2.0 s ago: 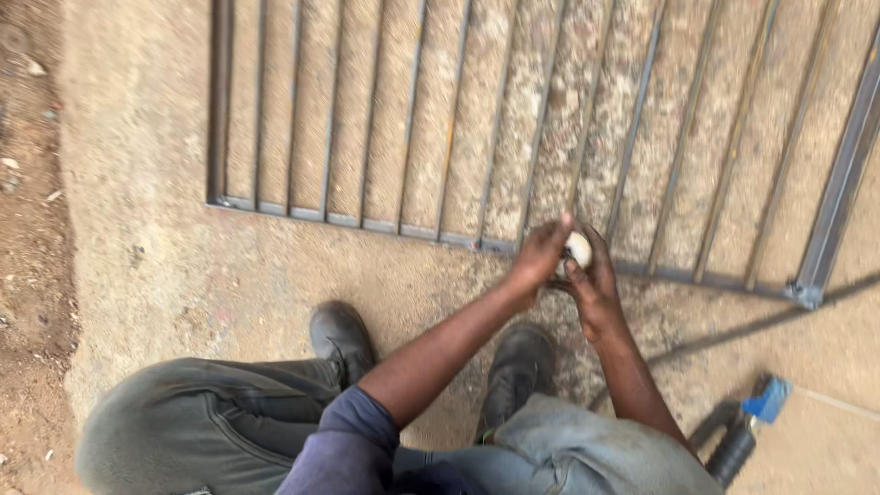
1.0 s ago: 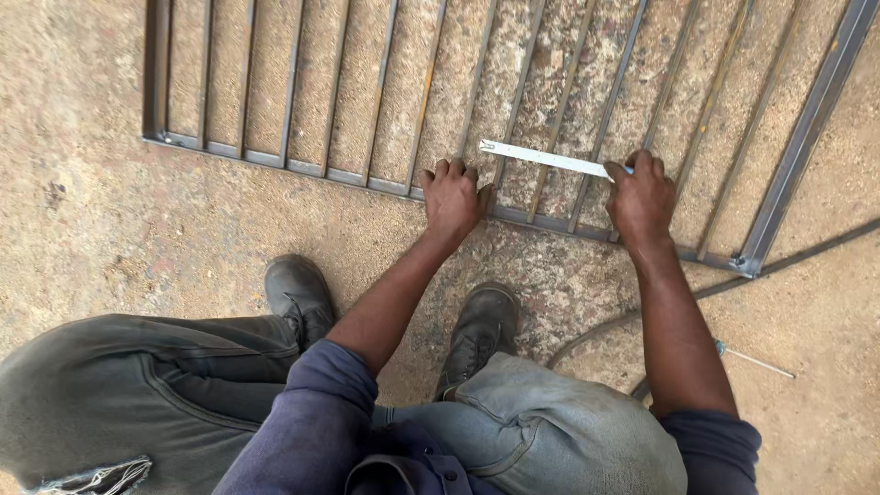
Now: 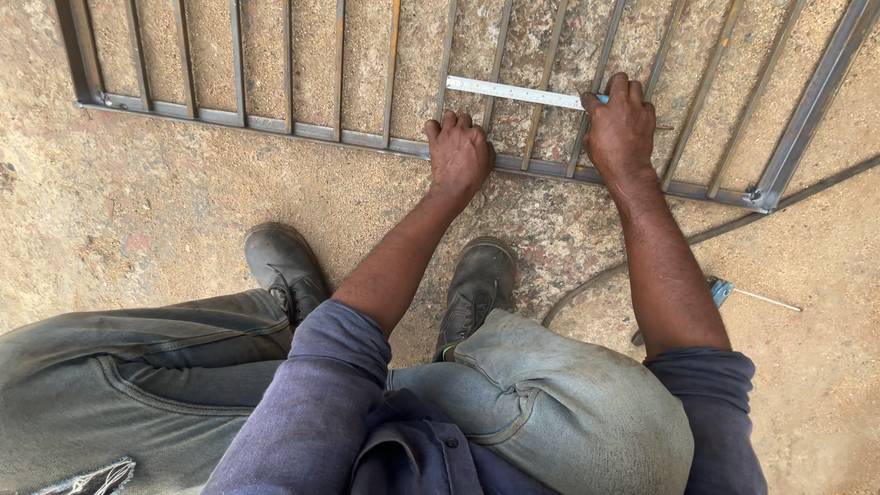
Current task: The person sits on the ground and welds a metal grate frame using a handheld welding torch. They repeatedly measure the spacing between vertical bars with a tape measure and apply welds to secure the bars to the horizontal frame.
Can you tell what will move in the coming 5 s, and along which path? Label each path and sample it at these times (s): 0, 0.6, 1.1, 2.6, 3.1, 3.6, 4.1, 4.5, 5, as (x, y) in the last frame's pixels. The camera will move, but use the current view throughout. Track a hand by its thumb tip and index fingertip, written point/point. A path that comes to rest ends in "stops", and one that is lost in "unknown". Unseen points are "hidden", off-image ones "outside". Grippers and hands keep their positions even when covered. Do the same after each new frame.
white and blue tape measure: (605, 102) (602, 102) (586, 91) (602, 195) (615, 212) stops
blue and black welding electrode holder: (719, 293) (719, 293) (719, 293) (719, 293) (719, 293) outside (754, 209) (587, 191) (550, 184)
left hand: (480, 147)/(470, 152) (474, 147)/(468, 154) (410, 124)/(387, 106) (396, 92)/(390, 85) (435, 94)/(445, 31) (442, 110)/(454, 54) (431, 98)/(445, 43) (428, 103)/(444, 45) (424, 102)/(440, 47)
right hand: (603, 121)/(587, 100) (598, 122)/(584, 101) (579, 106)/(566, 90) (587, 206)/(586, 176) (694, 352)/(771, 373) (790, 347)/(822, 346) (704, 265)/(711, 200) (586, 264)/(614, 187) (568, 258)/(595, 179)

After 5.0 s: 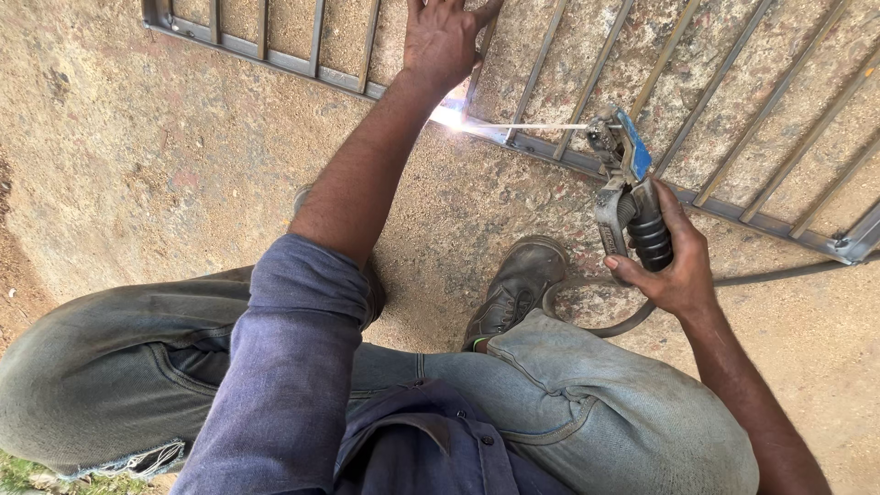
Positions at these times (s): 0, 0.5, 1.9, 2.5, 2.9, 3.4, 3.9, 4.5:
blue and black welding electrode holder: (634, 193) (607, 223) (629, 208) (626, 209) (634, 204) (653, 186) (803, 215) (797, 217)
left hand: (474, 58)/outside (472, 53)/outside (474, 43)/outside (472, 49)/outside (475, 47)/outside (472, 24)/(487, 9) (550, 40)/(598, 34) (551, 67)/(596, 64)
right hand: (606, 260)/(653, 179) (587, 280)/(624, 200) (596, 265)/(639, 191) (591, 265)/(634, 192) (601, 256)/(640, 185) (626, 233)/(653, 170) (734, 270)/(777, 199) (740, 271)/(780, 203)

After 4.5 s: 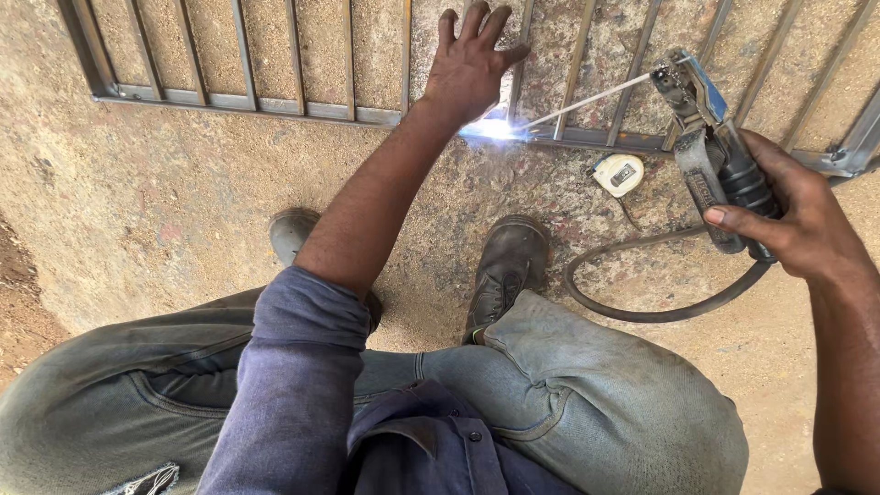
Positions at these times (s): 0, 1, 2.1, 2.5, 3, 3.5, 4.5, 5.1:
white and blue tape measure: (619, 173) (619, 173) (619, 173) (634, 181) (628, 172) (620, 159) (495, 29) (542, 22)
blue and black welding electrode holder: (718, 151) (719, 149) (860, 229) (763, 319) (713, 326) stops
left hand: (478, 66)/(523, 49) (485, 61)/(526, 48) (560, 219)/(613, 196) (594, 201)/(663, 189) (595, 214)/(639, 189) (650, 185)/(692, 93) (518, 42)/(500, 37) (560, 23)/(550, 21)
right hand: (709, 219)/(742, 137) (711, 212)/(739, 137) (823, 268)/(867, 237) (743, 341)/(794, 351) (691, 309)/(750, 318) (623, 159)/(636, 129) (756, 125)/(776, 123) (634, 118)/(662, 115)

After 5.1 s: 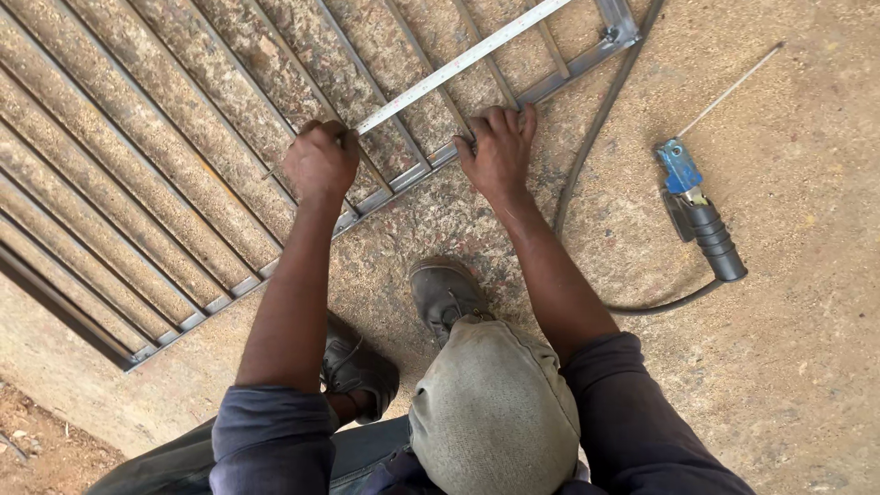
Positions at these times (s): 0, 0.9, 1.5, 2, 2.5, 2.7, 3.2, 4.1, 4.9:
white and blue tape measure: (338, 140) (206, 237) (227, 235) (231, 241) (230, 240) (252, 214) (335, 147) (317, 142) (6, 147)
blue and black welding electrode holder: (697, 210) (697, 210) (697, 210) (697, 210) (697, 210) (697, 210) (697, 210) (697, 210) (686, 263)
left hand: (349, 132)/(345, 134) (232, 226)/(218, 226) (248, 224)/(240, 228) (252, 230)/(243, 232) (256, 227)/(246, 230) (279, 202)/(265, 204) (355, 144)/(341, 147) (336, 138)/(326, 138) (64, 135)/(39, 128)
right hand: (455, 140)/(473, 122) (459, 140)/(469, 137) (463, 141)/(471, 138) (464, 138)/(471, 135) (469, 139)/(478, 136) (468, 138)/(480, 136) (459, 144)/(471, 139) (458, 142)/(469, 142) (665, 265)/(693, 250)

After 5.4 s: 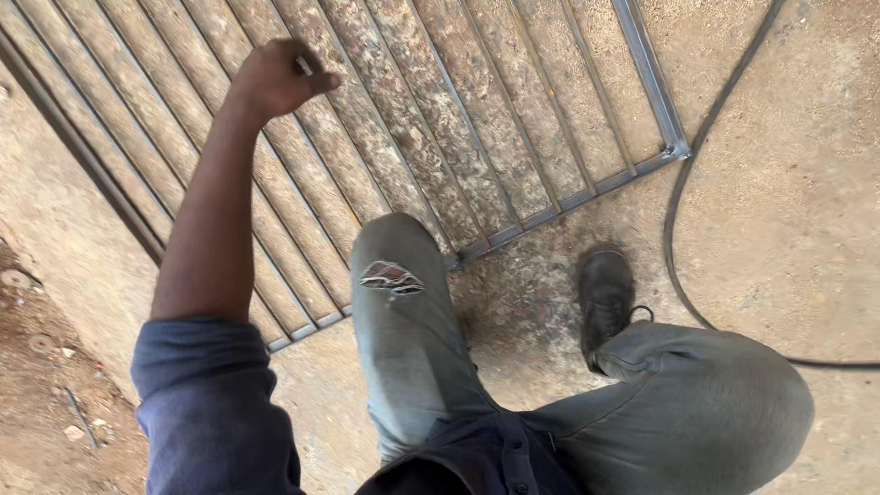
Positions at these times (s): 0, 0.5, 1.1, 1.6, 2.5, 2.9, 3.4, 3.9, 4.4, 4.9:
white and blue tape measure: (294, 66) (502, 105) hidden hidden hidden hidden (468, 146) (449, 193) (462, 192) (570, 172)
blue and black welding electrode holder: (837, 224) outside (740, 100) (736, 117) (742, 108) (746, 100) (746, 87) (744, 76) outside (835, 40)
left hand: (336, 83)/(313, 73) (503, 105)/(495, 111) (530, 116)/(511, 121) (530, 116)/(510, 116) (535, 116)/(509, 107) (533, 115)/(512, 111) (478, 127)/(470, 132) (410, 169)/(427, 166) (425, 166)/(448, 163) (566, 132)/(568, 136)

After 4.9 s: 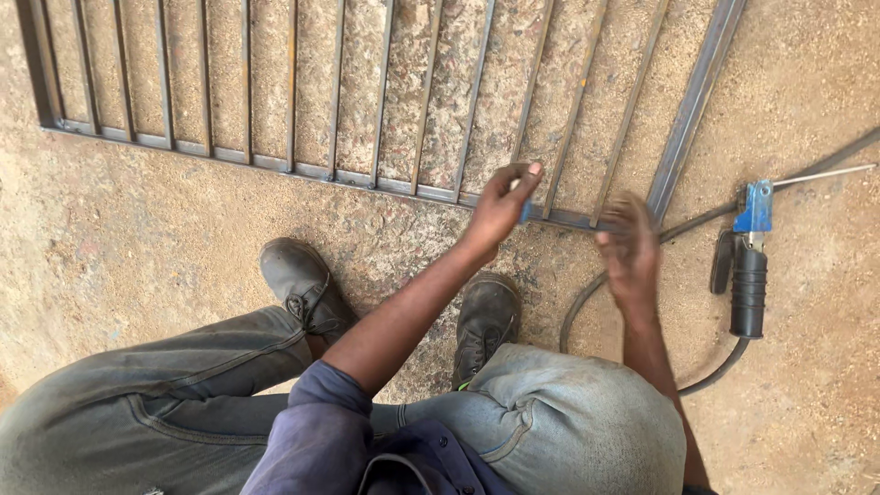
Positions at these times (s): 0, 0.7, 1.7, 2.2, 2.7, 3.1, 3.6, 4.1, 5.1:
white and blue tape measure: (524, 209) (535, 191) (535, 145) (539, 148) (548, 185) (534, 240) stops
blue and black welding electrode holder: (748, 257) (748, 257) (748, 257) (748, 257) (748, 257) (748, 257) (810, 221) (675, 207) (517, 186)
left hand: (537, 173)/(534, 177) (399, 158)/(392, 158) (428, 173)/(421, 177) (428, 176)/(420, 179) (427, 177)/(415, 185) (422, 144)/(410, 141) (433, 135)/(414, 128) (432, 134)/(412, 121) (430, 131)/(409, 117)
right hand: (598, 238)/(622, 199) (555, 206)/(551, 176) (558, 165)/(545, 146) (555, 163)/(544, 146) (559, 196)/(556, 172) (602, 258)/(621, 222) (779, 238)/(823, 229) (695, 229)/(699, 174) (521, 222)/(533, 149)

